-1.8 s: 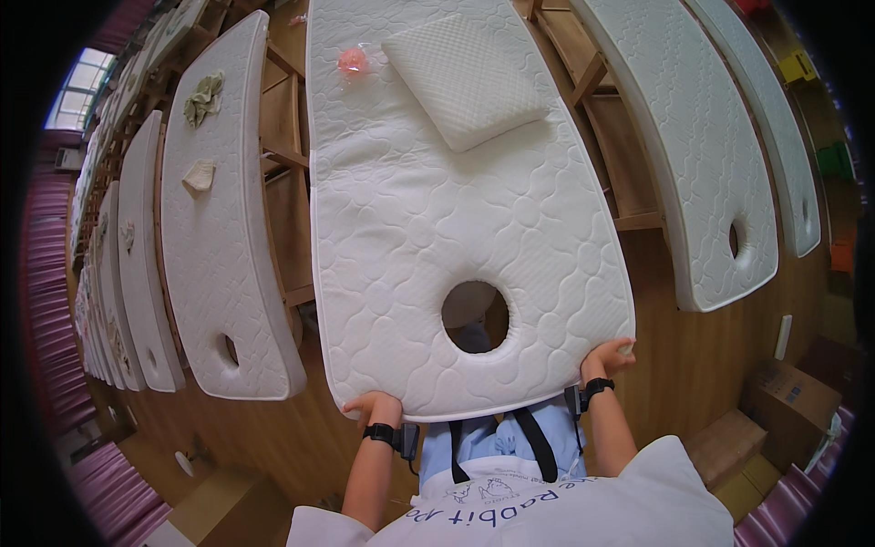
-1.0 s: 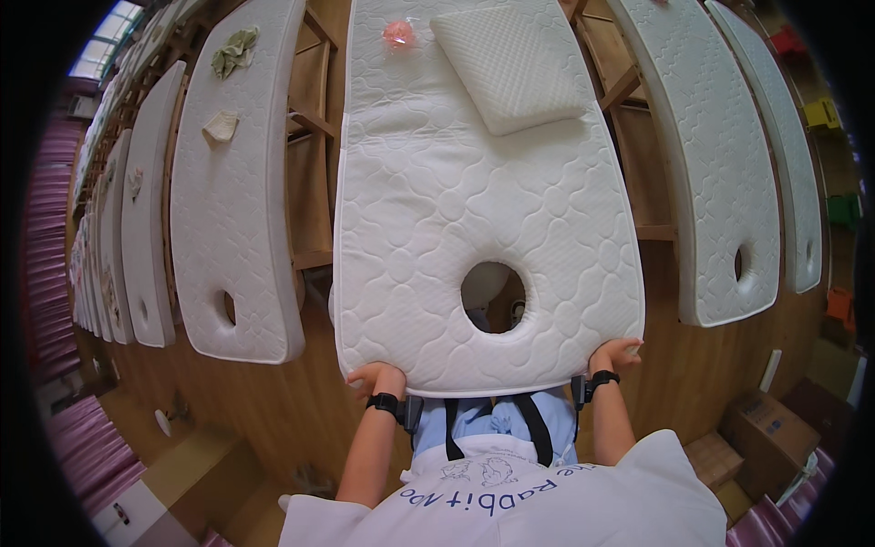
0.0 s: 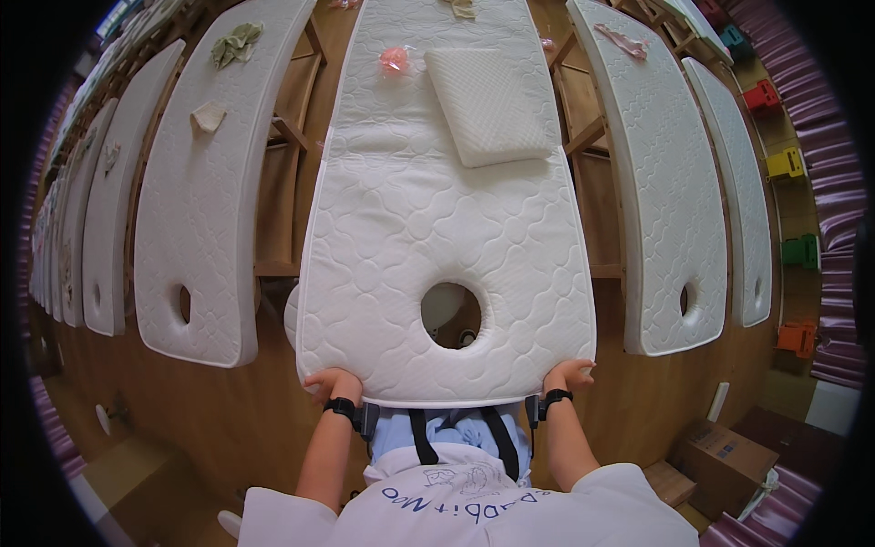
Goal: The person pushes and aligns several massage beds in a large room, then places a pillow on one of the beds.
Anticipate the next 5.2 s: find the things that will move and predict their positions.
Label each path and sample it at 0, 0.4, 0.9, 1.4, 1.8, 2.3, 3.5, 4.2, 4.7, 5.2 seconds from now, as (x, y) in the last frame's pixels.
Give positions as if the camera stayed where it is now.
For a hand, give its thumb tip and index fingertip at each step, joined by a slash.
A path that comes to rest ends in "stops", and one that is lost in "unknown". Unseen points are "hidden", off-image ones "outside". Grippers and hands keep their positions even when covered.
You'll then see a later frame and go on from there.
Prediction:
white massage bed with face hole: (444, 167) (439, 169) (436, 165) (440, 164) (447, 157) (448, 139) (435, 139) (435, 148) (428, 156) (442, 159)
left hand: (305, 372)/(321, 385) (309, 382)/(326, 394) (304, 386)/(322, 397) (304, 377)/(321, 392) (298, 366)/(316, 356) (306, 315)/(326, 304) (296, 277)/(327, 277) (292, 295)/(324, 298) (306, 371)/(324, 383) (311, 377)/(321, 383)
right hand: (596, 361)/(586, 373) (592, 360)/(582, 372) (593, 365)/(585, 375) (598, 363)/(588, 376) (592, 351)/(577, 345) (595, 341)/(578, 332) (597, 340)/(575, 332) (592, 352)/(573, 338) (564, 369)/(555, 382) (562, 371)/(553, 377)

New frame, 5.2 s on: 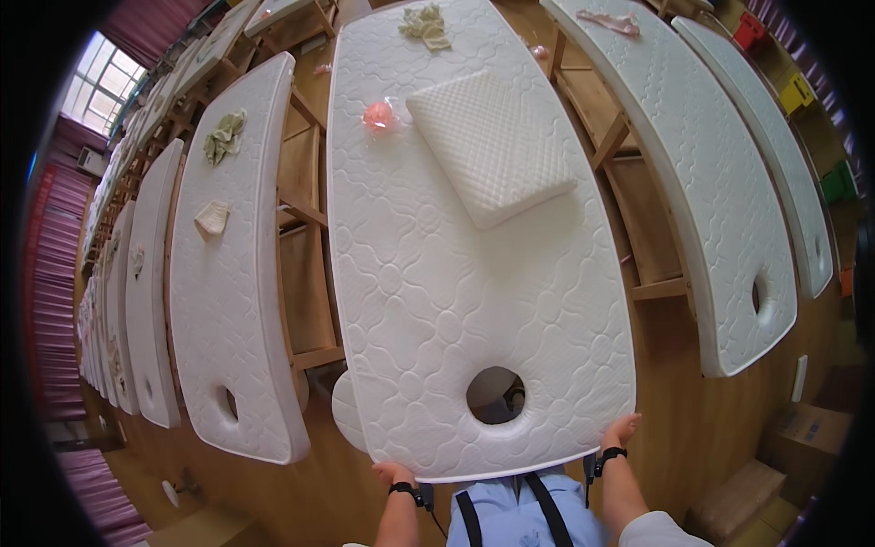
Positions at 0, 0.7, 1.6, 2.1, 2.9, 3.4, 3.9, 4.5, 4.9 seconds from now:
white quilted pillow: (489, 148) (489, 148) (489, 148) (489, 148) (459, 207) (542, 343) (551, 344) (536, 342) (539, 343)
left hand: (371, 467)/(383, 469) (380, 421)/(380, 425) (408, 400)/(380, 392) (408, 358)/(384, 345) unknown
right hand: (637, 411)/(629, 417) (608, 390)/(607, 390) (585, 321)/(583, 311) (510, 239)/(511, 195) (524, 281)/(518, 255) (619, 399)/(615, 383) (620, 333)/(645, 326) (612, 337)/(635, 329) (602, 337)/(626, 328)

